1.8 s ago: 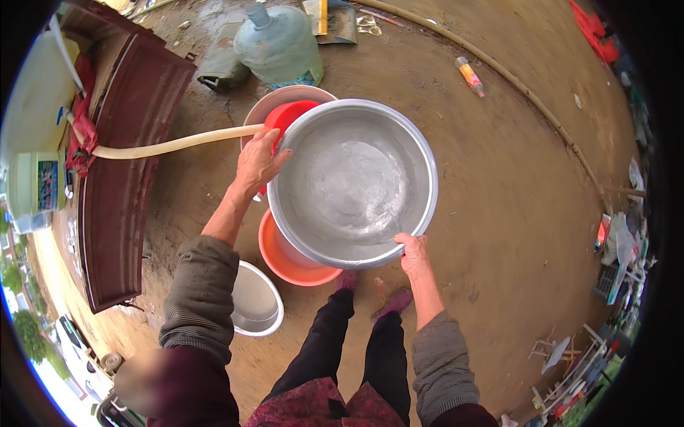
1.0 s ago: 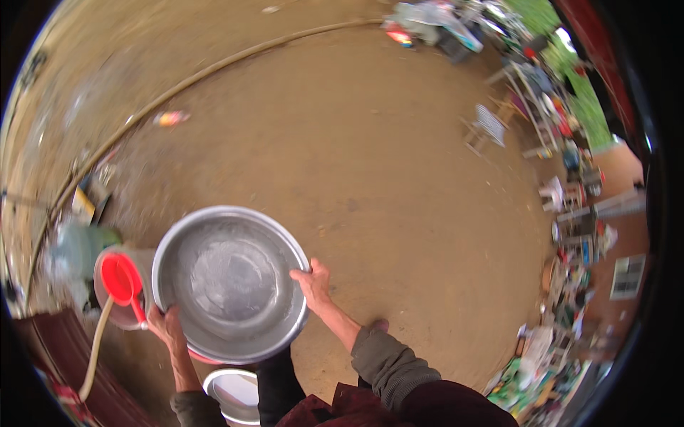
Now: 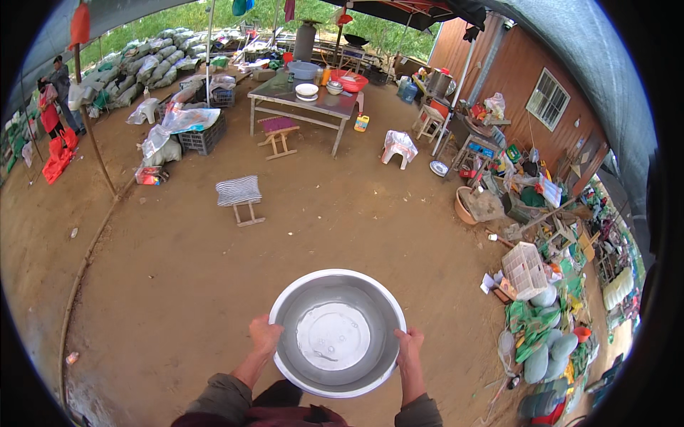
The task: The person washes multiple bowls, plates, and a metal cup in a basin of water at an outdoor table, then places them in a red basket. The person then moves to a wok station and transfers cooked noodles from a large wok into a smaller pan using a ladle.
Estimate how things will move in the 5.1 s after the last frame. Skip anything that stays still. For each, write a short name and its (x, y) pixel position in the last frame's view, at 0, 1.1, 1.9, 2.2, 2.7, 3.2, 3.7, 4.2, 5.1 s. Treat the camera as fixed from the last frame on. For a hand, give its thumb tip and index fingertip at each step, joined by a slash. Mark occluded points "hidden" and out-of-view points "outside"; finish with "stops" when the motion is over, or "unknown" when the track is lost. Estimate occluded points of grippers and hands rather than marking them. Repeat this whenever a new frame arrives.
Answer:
large steel basin: (337, 333) (396, 150) (365, 109) (352, 103) (341, 100) stops
left hand: (279, 328)/(277, 320) (369, 143)/(367, 142) (348, 109)/(346, 109) (338, 103)/(336, 104) (333, 105)/(332, 106) (333, 104)/(334, 108) (354, 133)/(353, 136) (350, 132)/(348, 137) (340, 127)/(337, 132)
right hand: (396, 331)/(400, 334) (423, 157)/(425, 159) (382, 111)/(386, 111) (367, 103)/(370, 104) (349, 97)/(353, 97) (361, 108)/(361, 109) (395, 136)/(388, 144) (390, 146)/(383, 151) (365, 142)/(361, 144)

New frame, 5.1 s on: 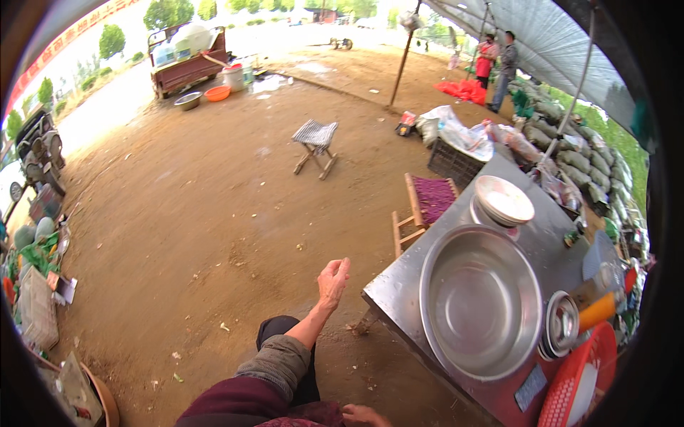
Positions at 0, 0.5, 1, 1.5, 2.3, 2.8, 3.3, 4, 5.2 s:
maroon brimmed hat: hidden hidden hidden hidden hidden hidden (604, 94) (107, 327) hidden
left hand: (345, 261)/(345, 265) (340, 278)/(337, 276) (363, 281)/(365, 284) (330, 277)/(334, 281) (338, 274)/(343, 277) (341, 279)/(345, 284) (322, 295)/(329, 275) (132, 395)/(140, 380) unknown

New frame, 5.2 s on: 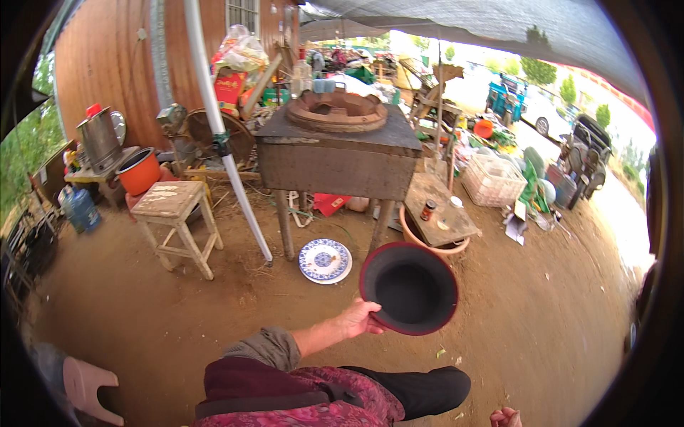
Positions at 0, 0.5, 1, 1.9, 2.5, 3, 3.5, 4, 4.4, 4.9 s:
maroon brimmed hat: (408, 288) (218, 256) (148, 180) (163, 194) stops
left hand: (380, 306)/(387, 306) (222, 280)/(220, 276) (155, 208)/(146, 191) (270, 226)/(266, 221) (526, 363)/(533, 363) outside unknown
right hand: (515, 411)/(507, 408) (504, 390)/(495, 390) (469, 317)/(464, 324) (479, 333)/(473, 338) unknown

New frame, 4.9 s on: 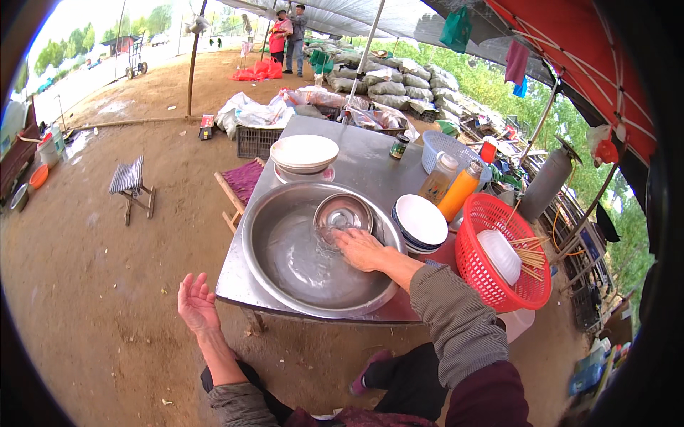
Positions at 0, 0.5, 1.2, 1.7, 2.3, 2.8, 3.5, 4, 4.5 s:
small steel bowl: (343, 218) (335, 225) (400, 183) (492, 250) (499, 259) stops
plain white bowl: (421, 219) (421, 219) (421, 219) (421, 219) (419, 220) (377, 205) (329, 226) (320, 232) (338, 215)
right hand: (344, 252)/(339, 243) (340, 255)/(337, 244) (406, 189)/(400, 190) (505, 237)/(504, 236) (404, 240)/(410, 240) (395, 206)/(391, 213) (341, 261)/(338, 252) (340, 259)/(340, 258) (367, 194)/(354, 194)

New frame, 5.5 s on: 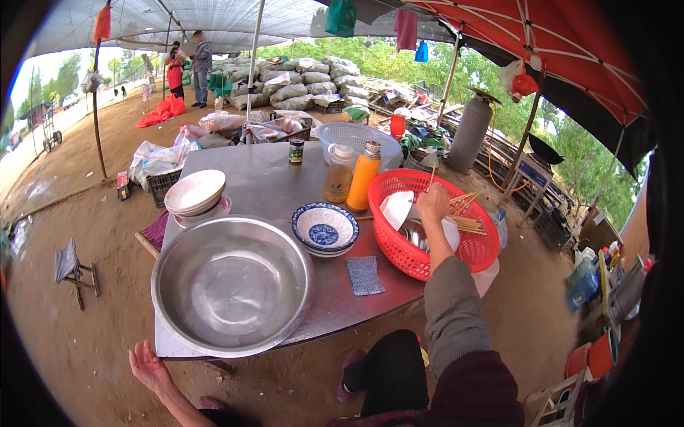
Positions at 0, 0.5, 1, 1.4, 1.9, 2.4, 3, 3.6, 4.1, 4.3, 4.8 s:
blue-and-white patterned bowl: (325, 226) (324, 224) (248, 235) (229, 269) (231, 262) (233, 264) (309, 180) (405, 198) (400, 190) stops
blue-and-white patterned bowl: hidden hidden (325, 231) (325, 231) (325, 231) (325, 231) (325, 231) (325, 231) (324, 228) (325, 229) (242, 245)
right hand: (420, 193)/(426, 191) (327, 247)/(331, 243) (271, 236)/(267, 239) (241, 293)/(238, 285) (249, 293)/(255, 282) (263, 287)/(265, 284) (343, 169)/(340, 167) (430, 197)/(426, 198) (331, 259)/(330, 252) (332, 244)/(334, 243) (270, 248)/(277, 245)

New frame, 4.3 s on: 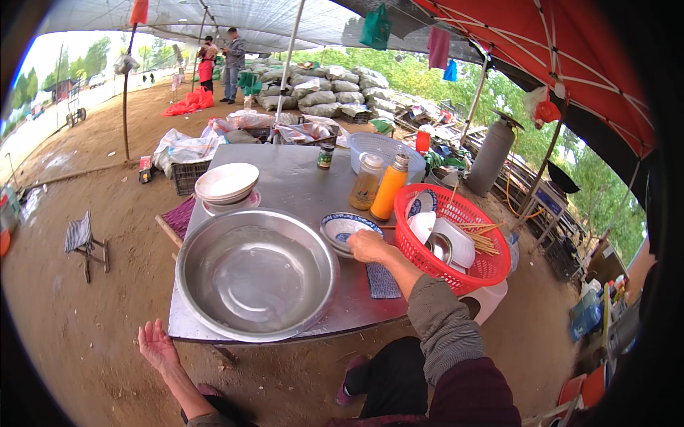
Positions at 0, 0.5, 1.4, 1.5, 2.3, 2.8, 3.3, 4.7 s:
blue-and-white patterned bowl: (352, 232) (280, 234) (264, 256) (261, 255) (377, 186) (463, 252) stops
cream floral bowl: hidden (351, 235) (351, 235) (351, 235) (351, 235) (351, 235) (351, 235) (263, 257)
right hand: (355, 247)/(357, 247) (302, 242)/(308, 240) (285, 283)/(291, 275) (280, 281)/(286, 275) (420, 178)/(408, 175) (485, 223)/(479, 234) (414, 227)/(420, 224) (272, 284)/(274, 277)

